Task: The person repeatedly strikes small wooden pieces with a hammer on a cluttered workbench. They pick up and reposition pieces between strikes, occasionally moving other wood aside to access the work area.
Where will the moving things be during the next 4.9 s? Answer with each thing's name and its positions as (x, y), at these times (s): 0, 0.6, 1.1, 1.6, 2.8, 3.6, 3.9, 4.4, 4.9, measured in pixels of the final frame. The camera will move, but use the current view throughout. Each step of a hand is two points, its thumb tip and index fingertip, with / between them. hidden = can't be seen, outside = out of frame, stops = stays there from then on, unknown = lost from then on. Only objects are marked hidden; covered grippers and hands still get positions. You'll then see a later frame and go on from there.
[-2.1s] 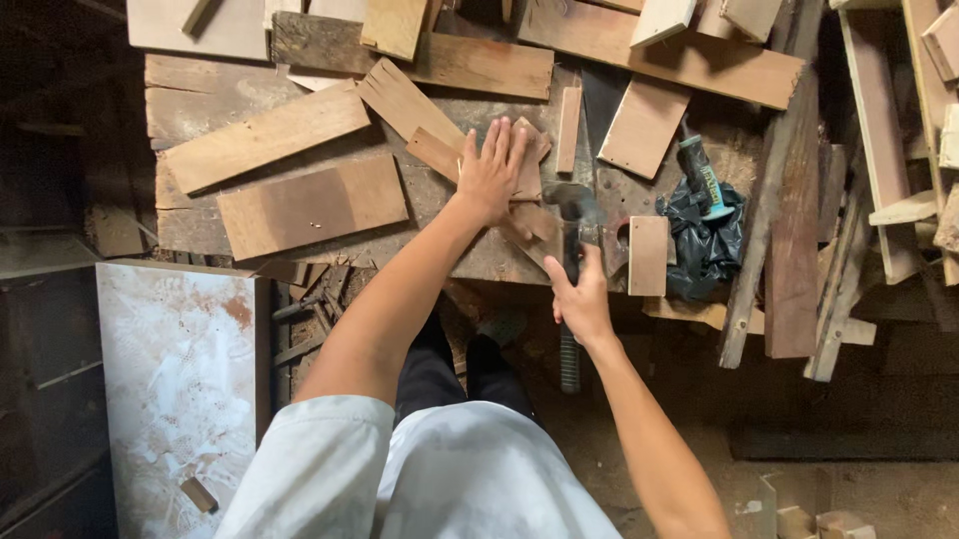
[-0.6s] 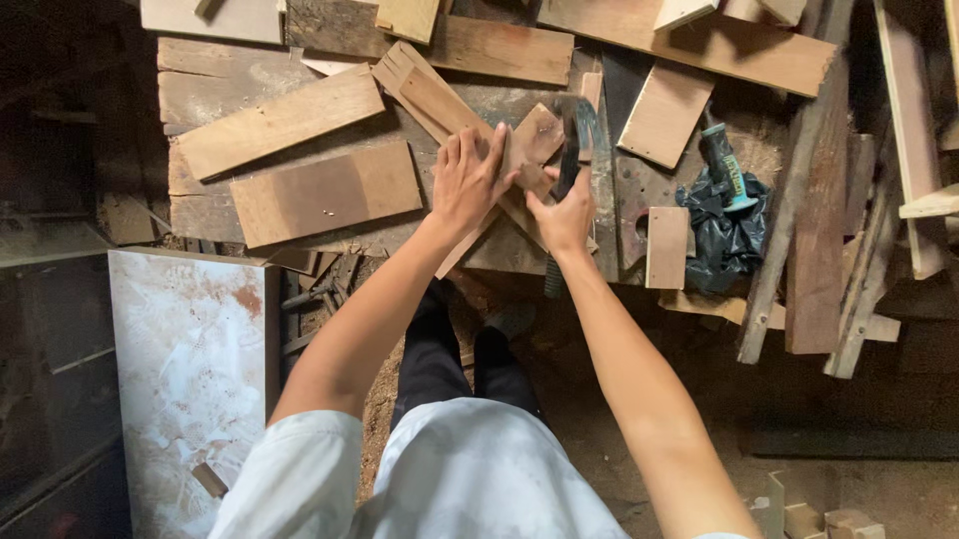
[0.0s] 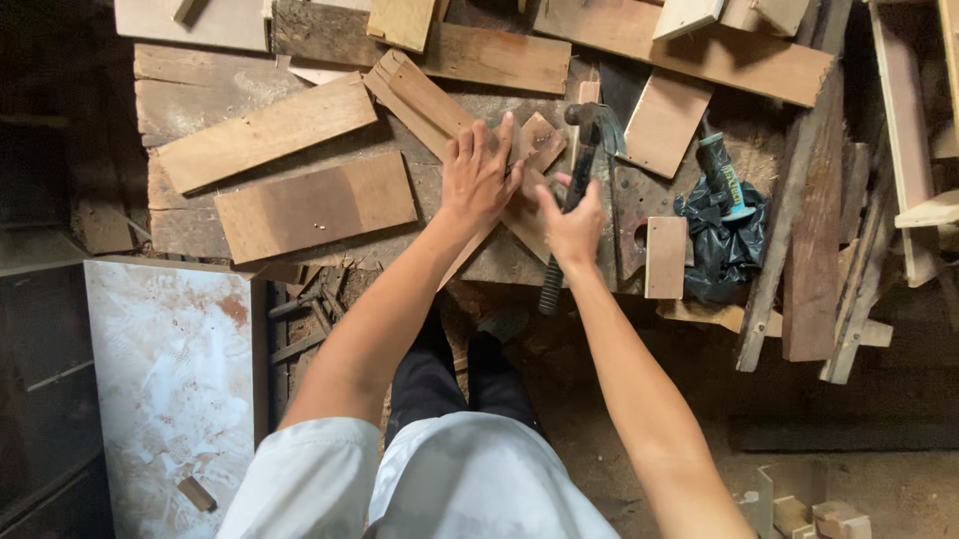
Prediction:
claw hammer with black handle: (577, 183) (587, 197) (546, 180) (537, 136) (524, 170) (523, 180) (519, 177) (530, 166) (525, 126)
small flat wooden piece with nails: (532, 150) (529, 146) (494, 160) (459, 119) (468, 124) (472, 125) hidden hidden hidden
narrow reddish wooden strip: (450, 124) (450, 133) (430, 169) (406, 116) (395, 106) (386, 100) (388, 97) (379, 102) (374, 99)
left hand: (521, 161)/(506, 110) (515, 171)/(509, 119) (465, 172)/(443, 123) (474, 139)/(449, 86) (474, 132)/(435, 77) (462, 135)/(453, 73) (466, 141)/(443, 71) (467, 156)/(433, 69) (468, 138)/(423, 57)
right hand: (541, 190)/(564, 182) (532, 216)/(577, 184) (520, 199)/(536, 170) (503, 160)/(528, 134) (506, 170)/(509, 175) (525, 164)/(512, 178) (511, 163)/(506, 186) (521, 150)/(519, 173) (497, 130)/(512, 136)

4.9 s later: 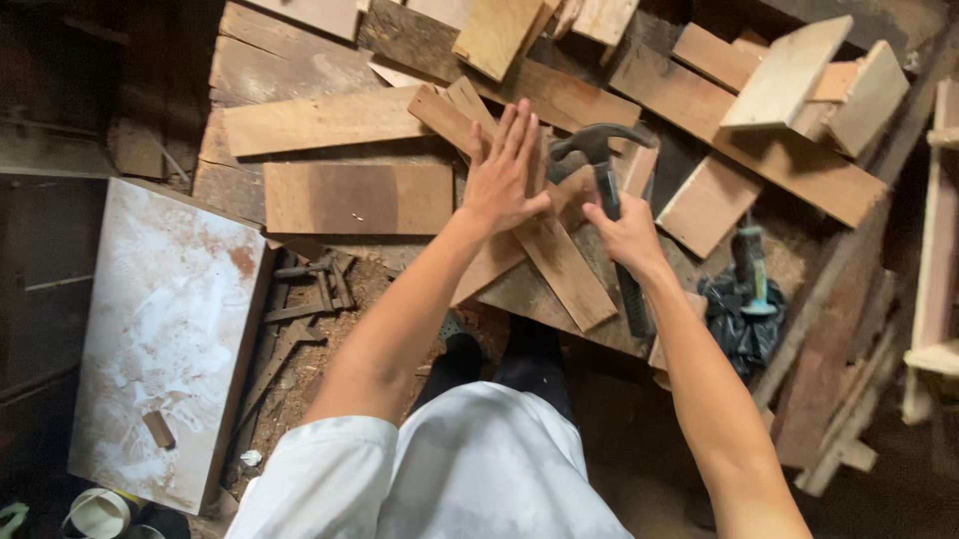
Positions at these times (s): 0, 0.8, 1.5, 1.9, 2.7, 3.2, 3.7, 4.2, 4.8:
claw hammer with black handle: (613, 210) (618, 191) (620, 189) (630, 180) (636, 192) (598, 239) (581, 254) (576, 235) (603, 256)
left hand: (550, 201)/(532, 116) (551, 223)/(533, 115) (532, 228)/(535, 118) (533, 229)/(536, 116) (531, 229)/(542, 121) (539, 221)/(538, 133) (532, 190)/(543, 146) (535, 190)/(538, 140) (548, 226)/(544, 143)
right hand: (585, 206)/(597, 215) (604, 198)/(617, 198) (607, 197)/(610, 186) (615, 198)/(628, 198) (615, 204)/(625, 208) (576, 229)/(583, 236) (575, 238)/(566, 253) (567, 227)/(558, 236) (589, 245)/(590, 252)

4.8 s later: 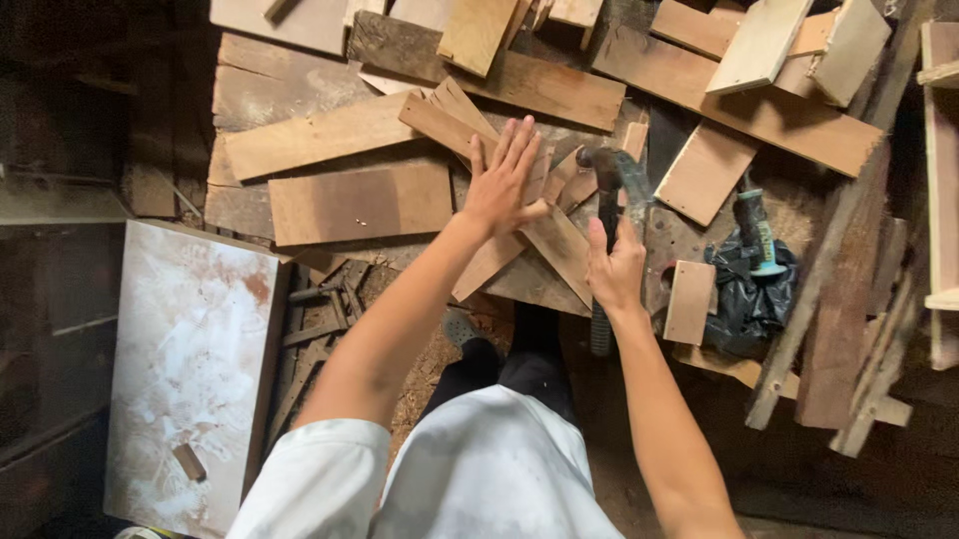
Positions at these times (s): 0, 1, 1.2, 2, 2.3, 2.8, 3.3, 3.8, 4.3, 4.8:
claw hammer with black handle: (607, 232) (607, 146) (591, 151) (579, 155) (577, 152) (581, 176) (609, 144) (623, 128) (632, 176) (635, 173)
small flat wooden piece with nails: hidden (529, 149) (533, 153) (516, 122) (517, 136) (514, 137) (534, 76) (557, 105) (535, 140) (509, 166)
narrow reddish wooden strip: (468, 144) (426, 9) stops
left hand: (549, 211)/(534, 131) (507, 160)/(514, 144) (513, 162)/(519, 138) (504, 97)/(489, 76) (498, 102)/(495, 108) (497, 90)/(490, 88) (520, 96)/(532, 112) (548, 145)/(527, 88) (523, 86)/(509, 99) (532, 117)/(520, 116)
right hand: (591, 223)/(594, 231) (575, 144)/(585, 152) (555, 172)/(574, 139) (539, 162)/(569, 149) (544, 154)/(566, 151) (567, 170)/(582, 178) (568, 138)/(589, 145) (585, 103)/(606, 109) (614, 148)/(612, 157) (619, 135)/(599, 152)

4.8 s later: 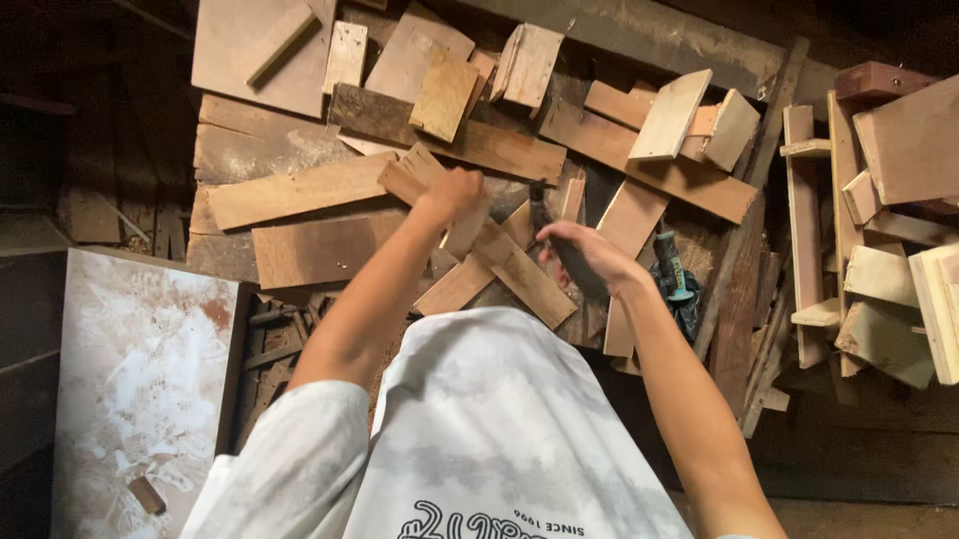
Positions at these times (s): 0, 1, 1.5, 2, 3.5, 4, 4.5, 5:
claw hammer with black handle: (566, 252) (546, 220) (547, 235) (551, 227) (560, 211) (553, 190) (573, 177) (556, 198)
small flat wooden piece with nails: (466, 225) (481, 234) (477, 242) (473, 238) (486, 217) (470, 220) (488, 209) (487, 212)
left hand: (485, 187)/(474, 184) (491, 203)/(487, 194) (486, 193)/(476, 209) (484, 185)/(471, 204) (479, 158)/(473, 178) (466, 155)/(460, 173) (484, 142)/(481, 170) (487, 149)/(485, 176)
right hand: (555, 226)/(540, 232) (530, 188)/(539, 214) (550, 233)/(563, 250) (588, 222)/(591, 238) (611, 173)/(609, 204) (611, 112)/(610, 147) (645, 108)/(648, 148) (610, 148)/(605, 184)

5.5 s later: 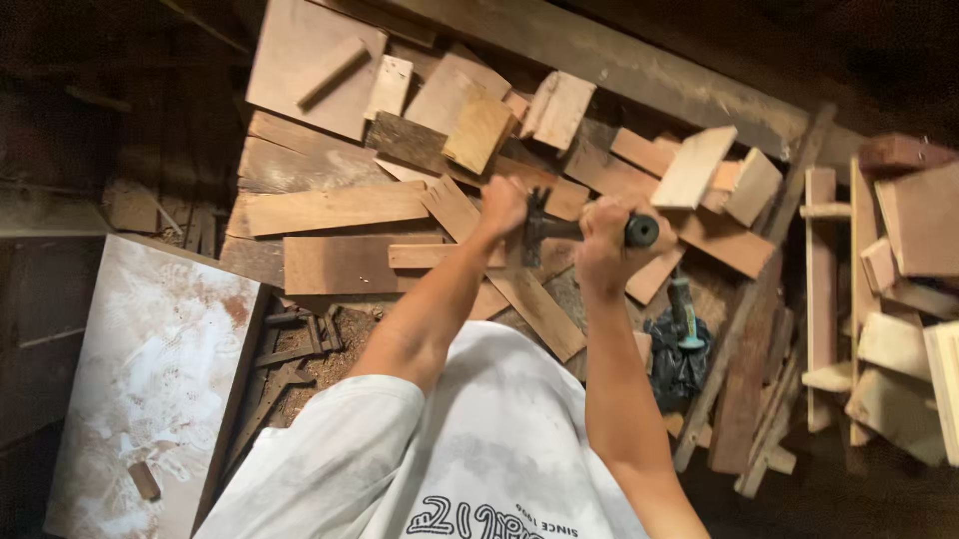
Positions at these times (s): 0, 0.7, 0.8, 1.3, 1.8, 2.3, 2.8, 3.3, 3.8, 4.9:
claw hammer with black handle: (572, 231) (608, 240) (611, 233) (593, 310) (609, 407) (625, 278) (551, 273) (561, 227) (548, 203) (545, 190)
small flat wooden piece with nails: (514, 232) (507, 249) (506, 249) (511, 251) (503, 244) (480, 232) (482, 238) (439, 215) (425, 213) (419, 214)
dark weathered plank: (478, 168) (478, 168) (478, 168) (478, 168) (478, 168) (478, 168) (478, 168) (478, 168) (478, 168) (457, 83)
left hand: (518, 176)/(516, 190) (520, 187)/(504, 207) (522, 188)/(504, 210) (527, 192)/(515, 202) (515, 188)/(504, 205) (461, 147)/(453, 186) (483, 163)/(462, 199) (398, 151)/(407, 182) (383, 154)/(388, 188) (370, 151)/(375, 187)
right hand: (616, 198)/(609, 226) (644, 203)/(633, 227) (637, 220)/(623, 251) (593, 310)/(587, 320) (575, 416)/(579, 429) (701, 315)/(678, 329) (528, 282)/(536, 280) (508, 254)/(535, 255) (508, 246)/(533, 233) (479, 172)/(510, 119)

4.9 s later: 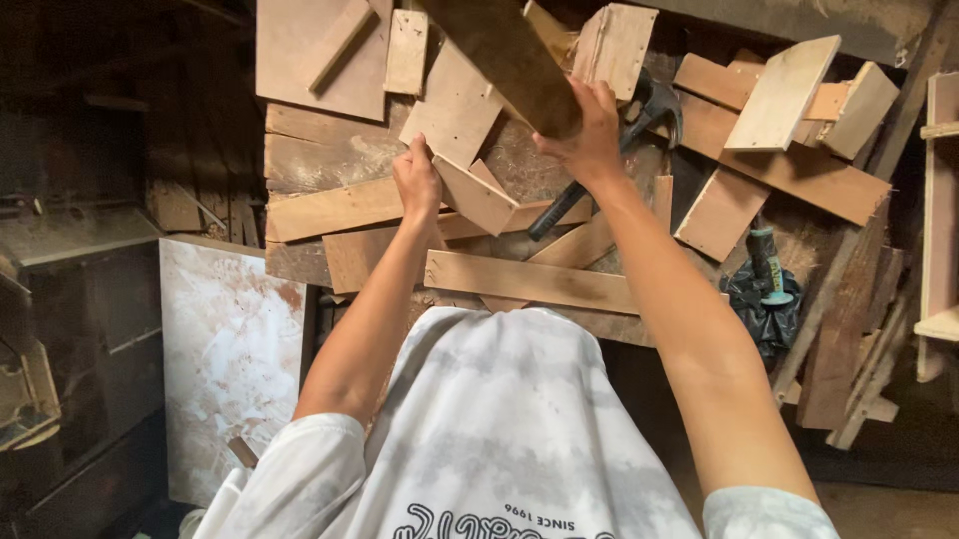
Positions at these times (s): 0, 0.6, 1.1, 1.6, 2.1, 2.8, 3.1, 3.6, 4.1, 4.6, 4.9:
claw hammer with black handle: (607, 162) (607, 162) (607, 162) (607, 162) (607, 162) (607, 162) (653, 176) (657, 178) (640, 251) (621, 300) (601, 350)
small flat wooden piece with nails: (474, 195) (464, 197) (466, 208) (470, 211) (473, 215) (514, 212) (534, 219) stops
long tan plank with nail holes: (547, 284) (547, 284) (547, 284) (552, 275) (563, 261) stops
dark weathered plank: (502, 52) (457, 151) (456, 167) (472, 152) (464, 130) (477, 157) stops
left hand: (417, 137)/(427, 173) (401, 146)/(421, 183) (416, 151)/(426, 190) (418, 156)/(428, 194) (420, 158)/(424, 195) (489, 144)/(482, 186) (525, 186)/(505, 199) (523, 268)/(521, 239) (530, 248)/(528, 217) (533, 239)/(537, 193) (532, 234)/(532, 191)
right hand: (532, 144)/(563, 81) (505, 214)/(525, 186) (602, 205)/(638, 192) (524, 281)/(539, 223) (512, 243)/(538, 195) (566, 217)/(569, 211) (619, 206)/(643, 199) (619, 182)/(631, 166) (600, 244)/(608, 247) (588, 273)/(592, 269) (584, 292)/(588, 286)

